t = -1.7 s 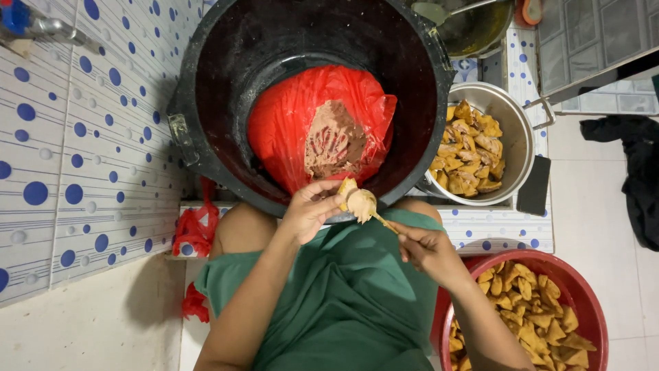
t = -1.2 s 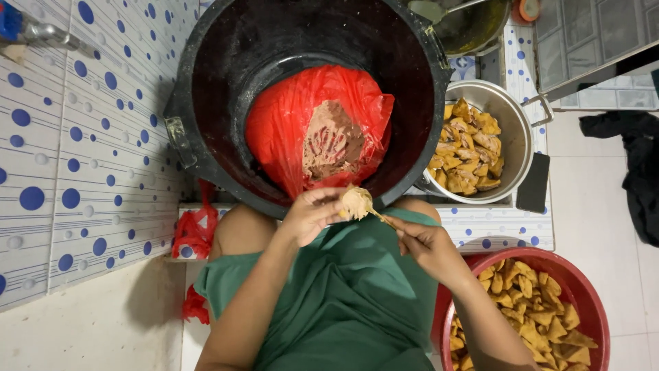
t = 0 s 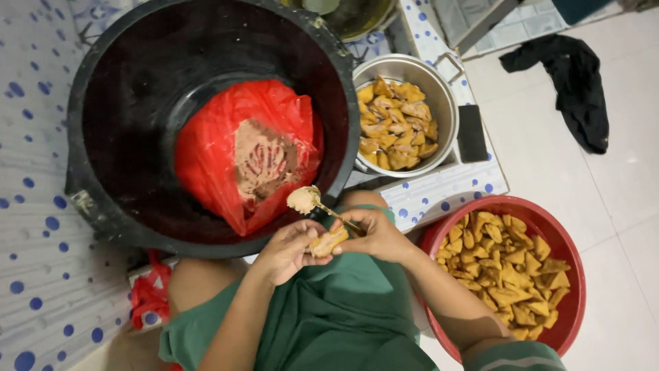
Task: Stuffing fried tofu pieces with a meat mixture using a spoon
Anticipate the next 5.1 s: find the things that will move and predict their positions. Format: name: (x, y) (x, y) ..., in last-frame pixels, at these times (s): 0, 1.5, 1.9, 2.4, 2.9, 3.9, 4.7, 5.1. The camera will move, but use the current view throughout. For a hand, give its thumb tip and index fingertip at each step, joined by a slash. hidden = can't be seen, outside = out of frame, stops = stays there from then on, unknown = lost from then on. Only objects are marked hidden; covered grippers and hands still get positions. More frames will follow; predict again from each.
gold spoon: (323, 208) (469, 116) (504, 146) (553, 187) (608, 233) (515, 246) (344, 228) (312, 221)
fried tofu piece: hidden hidden hidden hidden hidden (487, 259) (327, 259) (305, 249)
left hand: (316, 230)/(326, 231) (405, 267)/(412, 261) (318, 267)/(317, 238) (309, 273)/(313, 242) (293, 276)/(293, 252) (357, 287)/(360, 267) (321, 264)/(323, 256) (302, 255)/(298, 240)
right hand: (327, 252)/(325, 224) (446, 158)/(444, 145) (618, 244)/(608, 234) outside (606, 247)/(595, 260) (484, 262)/(492, 258) (334, 257)/(335, 250) (312, 247)/(309, 241)

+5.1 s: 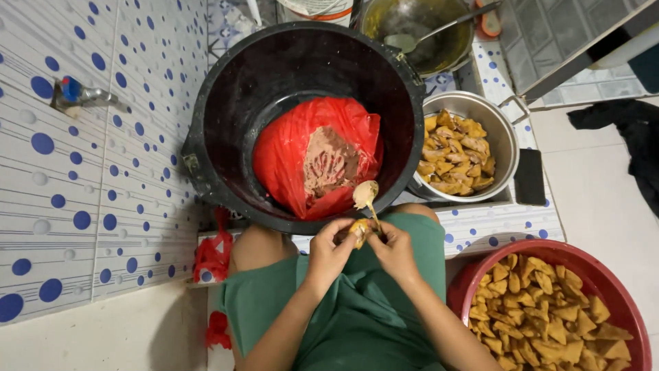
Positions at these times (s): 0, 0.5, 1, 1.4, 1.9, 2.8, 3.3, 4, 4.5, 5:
gold spoon: (371, 208) (351, 186) (346, 174) (343, 166) (340, 158) (354, 186) (371, 173) (357, 181) (357, 195) (363, 182)
fried tofu piece: (359, 231) (341, 214) (291, 169) (293, 169) (291, 167) (327, 179) (321, 172) (334, 177) (328, 178) (327, 178)
left hand: (357, 234)/(355, 221) (337, 215)/(336, 209) (291, 176)/(288, 168) (291, 176)/(288, 169) (290, 174)/(285, 165) (315, 176)/(321, 177) (315, 173)/(314, 169) (327, 178)/(328, 176) (318, 178)/(321, 177) (320, 179)/(321, 173)
right hand: (366, 231)/(364, 225) (348, 210)/(346, 203) (339, 172)/(339, 174) (332, 173)/(327, 169) (347, 166)/(347, 165) (385, 203)/(365, 190) (384, 196)/(375, 183) (369, 205)/(363, 189) (382, 217)/(368, 200) (381, 195)/(371, 186)

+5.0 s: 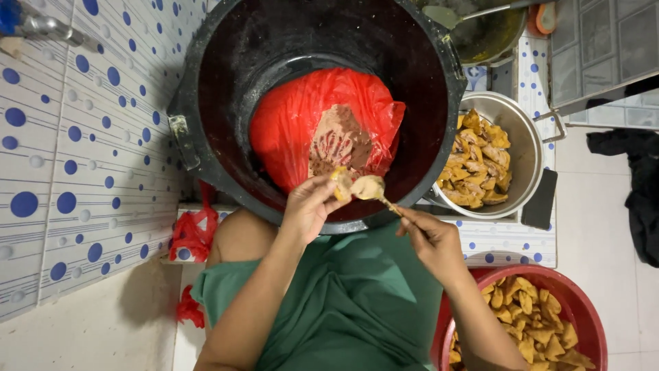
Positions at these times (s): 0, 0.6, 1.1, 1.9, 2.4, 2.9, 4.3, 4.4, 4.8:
gold spoon: (384, 201) (391, 197) (384, 221) (408, 204) (415, 215) (493, 154) (453, 135) (455, 135) (478, 157)
fried tofu piece: (341, 183) (352, 199) (346, 189) (368, 229) (396, 242) (476, 172) hidden hidden hidden
left hand: (332, 183)/(334, 176) (346, 199)/(349, 189) (340, 192)/(340, 179) (363, 221)/(373, 218) (385, 230)/(393, 235) (378, 198)/(377, 184) (381, 200)/(383, 192) stops
right hand: (403, 220)/(394, 208) (415, 226)/(402, 212) (412, 245)/(397, 231) (385, 241)/(392, 211) (403, 248)/(407, 228) (474, 177)/(488, 173) (442, 157)/(446, 148) (444, 158)/(449, 150) (463, 168)/(464, 167)

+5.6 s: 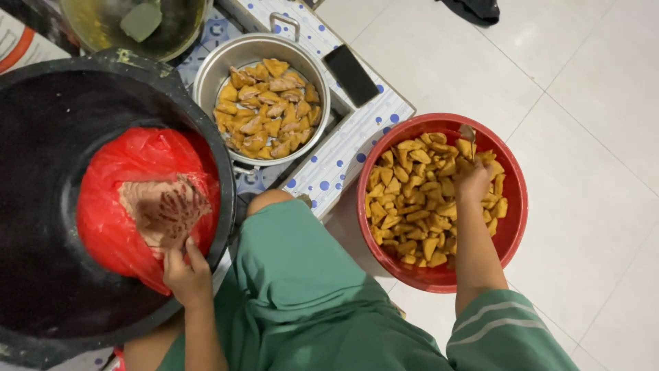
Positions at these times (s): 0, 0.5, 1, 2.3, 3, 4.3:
gold spoon: (472, 147) (417, 144) (253, 230) (191, 247) (149, 213) (189, 189)
fried tofu piece: hidden (389, 172) (249, 278) (199, 278) (153, 265) (119, 265)
left hand: (188, 242)/(184, 236) (206, 246)/(199, 241) (263, 292)/(240, 272) (192, 286)/(190, 272) (152, 267)/(146, 262) (129, 272)/(116, 266)
right hand: (472, 169)/(474, 161) (382, 175)/(391, 168) (249, 284)/(255, 264) (209, 268)/(197, 266) (177, 210)/(166, 208) (198, 192)/(206, 191)

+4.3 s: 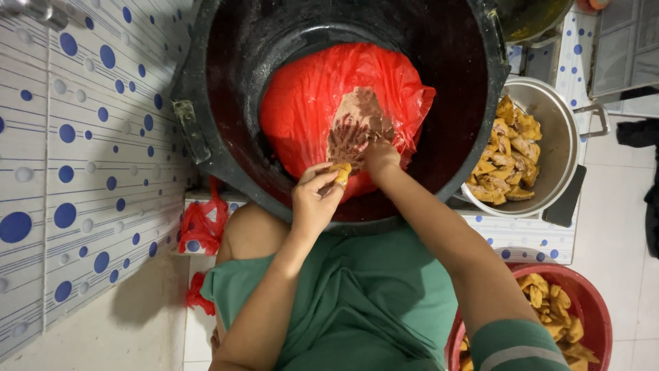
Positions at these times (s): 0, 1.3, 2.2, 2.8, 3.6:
gold spoon: (369, 139) (387, 199) (400, 216) (411, 220) (416, 228)
fried tofu piece: (342, 172) (373, 200) (368, 196) (363, 187) (370, 202)
left hand: (341, 185)/(338, 171) (366, 196)/(367, 194) (354, 196)/(362, 192) (359, 194)/(352, 180) (363, 204)/(362, 188)
right hand: (374, 150)/(375, 153) (406, 237)/(400, 214) (425, 249)/(413, 227) (431, 243)/(421, 230) (448, 252)/(427, 234)

